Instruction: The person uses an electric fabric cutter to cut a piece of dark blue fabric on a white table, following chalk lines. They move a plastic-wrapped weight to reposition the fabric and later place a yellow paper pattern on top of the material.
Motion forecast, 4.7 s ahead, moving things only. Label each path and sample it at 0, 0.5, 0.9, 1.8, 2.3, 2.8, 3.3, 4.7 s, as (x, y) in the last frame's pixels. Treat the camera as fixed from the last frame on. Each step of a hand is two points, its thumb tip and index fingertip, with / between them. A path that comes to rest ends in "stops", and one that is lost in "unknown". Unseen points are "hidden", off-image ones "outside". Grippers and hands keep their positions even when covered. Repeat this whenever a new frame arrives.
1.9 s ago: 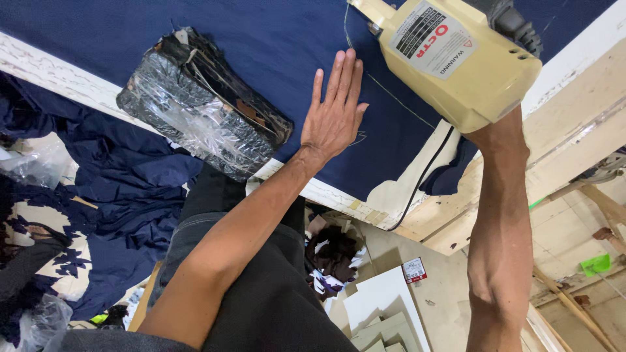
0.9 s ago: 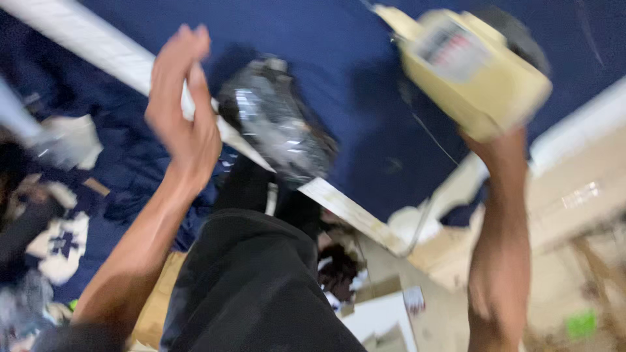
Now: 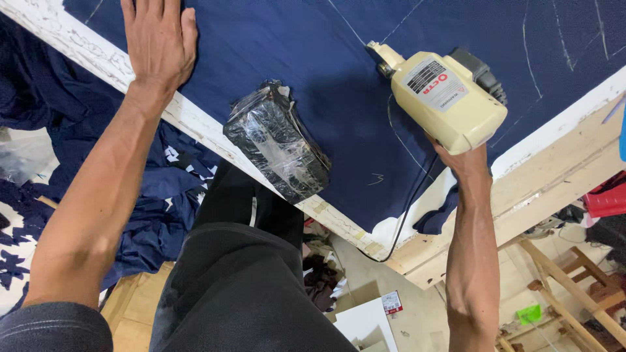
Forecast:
cream electric fabric cutter: (445, 100) (443, 96) (433, 79) (386, 12) outside outside outside outside
left hand: (188, 19)/outside (197, 23)/outside (197, 21)/outside (197, 16)/outside (194, 15)/outside (193, 15)/outside (197, 13)/outside (201, 13)/outside
right hand: (428, 129)/(431, 114) (425, 125)/(430, 111) (413, 110)/(417, 93) (369, 65)/(373, 42) (333, 32)/(337, 3) outside outside outside

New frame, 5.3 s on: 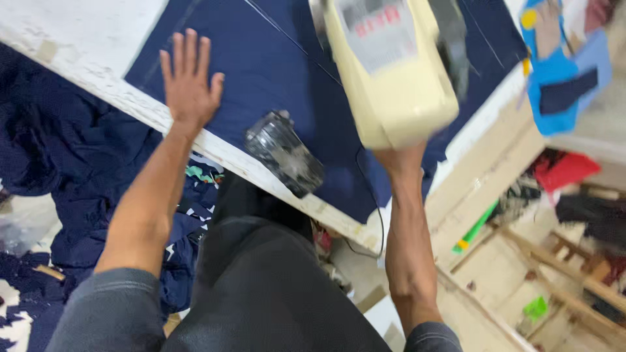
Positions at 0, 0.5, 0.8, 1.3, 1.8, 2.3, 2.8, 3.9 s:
cream electric fabric cutter: (389, 64) (426, 310) (360, 336) (237, 293) (108, 179) (69, 151) (58, 144) (50, 132)
narrow dark blue fabric strip: hidden hidden hidden hidden outside outside (101, 18) (95, 32)
left hand: (220, 75)/(203, 38) (120, 78)/(83, 45) (82, 91)/(58, 70) (62, 41)/(61, 34) (103, 52)/(78, 38) (101, 42)/(81, 32) (86, 60)/(65, 61) (79, 62)/(65, 64)
right hand: (370, 116)/(382, 102) (385, 307)/(394, 307) (328, 336)/(338, 335) (204, 301)/(217, 291) (73, 201)/(99, 194) (30, 171)/(49, 166) (21, 157)/(41, 152) (6, 141)/(25, 140)

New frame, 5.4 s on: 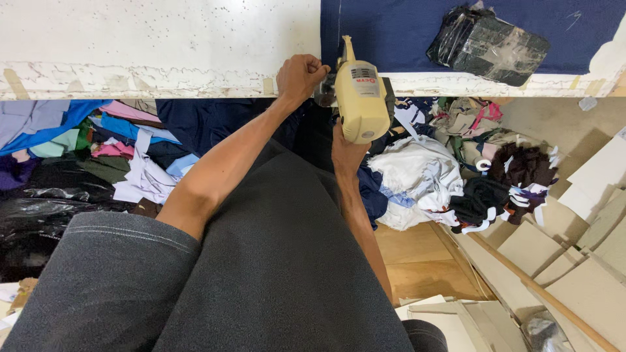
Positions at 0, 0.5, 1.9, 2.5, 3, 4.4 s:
cream electric fabric cutter: (360, 96) (363, 74) outside outside outside outside
narrow dark blue fabric strip: (330, 32) (326, 32) (330, 3) outside (284, 9) hidden
left hand: (328, 68)/(319, 76) (323, 69)/(316, 76) (323, 68)/(316, 69) (320, 65)/(313, 67) (254, 70)/(243, 76) (363, 108)/(356, 107)
right hand: (339, 120)/(346, 116) (338, 100)/(344, 97) (345, 21)/(346, 38) outside (361, 43)/(369, 35) outside

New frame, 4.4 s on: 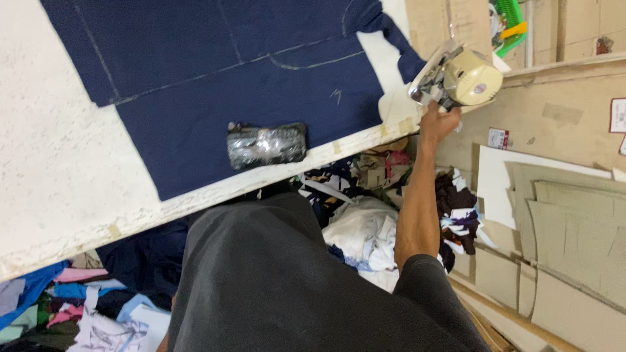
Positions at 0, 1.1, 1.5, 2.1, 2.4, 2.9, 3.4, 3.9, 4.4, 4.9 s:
cream electric fabric cutter: (464, 78) outside outside outside outside outside outside outside outside (501, 37)
black plastic-wrapped weight: (267, 145) (267, 145) (267, 145) (261, 139) (260, 142) (258, 153) (256, 153) (288, 131) stops
dark blue fabric panel: (254, 112) (254, 112) (254, 112) (249, 108) (249, 112) (247, 126) (240, 122) (261, 113) stops
left hand: (191, 280)/(190, 278) (214, 211)/(213, 215) (199, 194)/(203, 195) (205, 172)/(208, 176) (215, 169)/(220, 180) (233, 179)/(237, 189) (232, 181)/(231, 186) (340, 170)/(339, 163) (404, 86)/(398, 80) (407, 71)/(397, 60)
right hand: (431, 104)/(444, 97) (440, 8)/(450, 4) (439, 13)/(451, 10) (264, 183)/(238, 139) (266, 181)/(236, 144) (269, 186)/(234, 165) (271, 182)/(254, 147) (458, 28)/(485, 24) outside (481, 69)/(486, 62)

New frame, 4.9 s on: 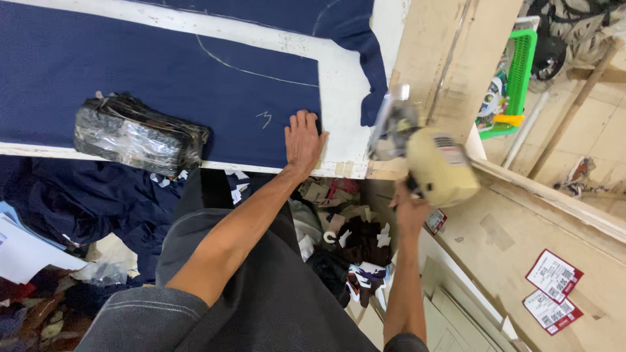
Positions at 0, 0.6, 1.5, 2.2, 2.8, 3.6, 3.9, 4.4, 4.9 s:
cream electric fabric cutter: (433, 161) (405, 161) (399, 97) (406, 98) (412, 92) (408, 89) (402, 86) (385, 87) (366, 87)
left hand: (325, 136)/(315, 118) (317, 131)/(312, 120) (318, 122)/(316, 106) (323, 125)/(323, 105) (326, 122)/(322, 101) (328, 122)/(322, 99) (329, 122)/(322, 99) (272, 108)/(249, 92) (271, 108)/(251, 91)
right hand: (399, 181)/(410, 175) (389, 184)/(399, 172) (404, 118)/(402, 100) (406, 114)/(400, 101) (413, 105)/(413, 87) (409, 100)/(410, 84) (407, 99)/(406, 81) (391, 98)/(390, 80) (376, 103)/(374, 86)

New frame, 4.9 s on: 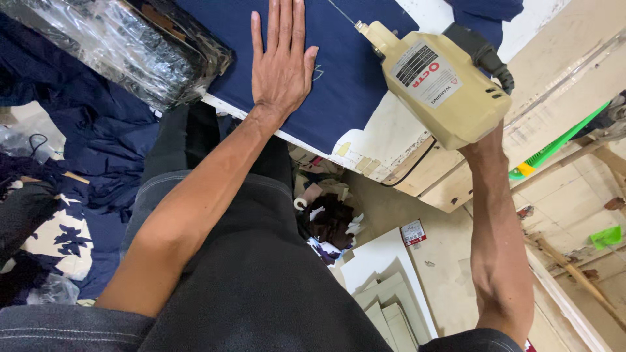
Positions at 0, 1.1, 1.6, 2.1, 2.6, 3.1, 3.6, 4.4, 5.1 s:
cream electric fabric cutter: (442, 86) (406, 48) (402, 39) (385, 27) (377, 21) (359, 5) (349, 0) outside outside
left hand: (315, 44)/(299, 1) (316, 48)/(297, 2) (292, 8)/outside (294, 5)/outside outside (294, 2)/outside (291, 3)/outside outside outside
right hand: (436, 108)/(447, 88) (395, 81)/(399, 62) (395, 80)/(390, 58) (368, 74)/(372, 50) (352, 74)/(368, 53) (329, 51)/(339, 41) (315, 46)/(320, 44) (304, 31)/(315, 33) (309, 9)/(319, 11)

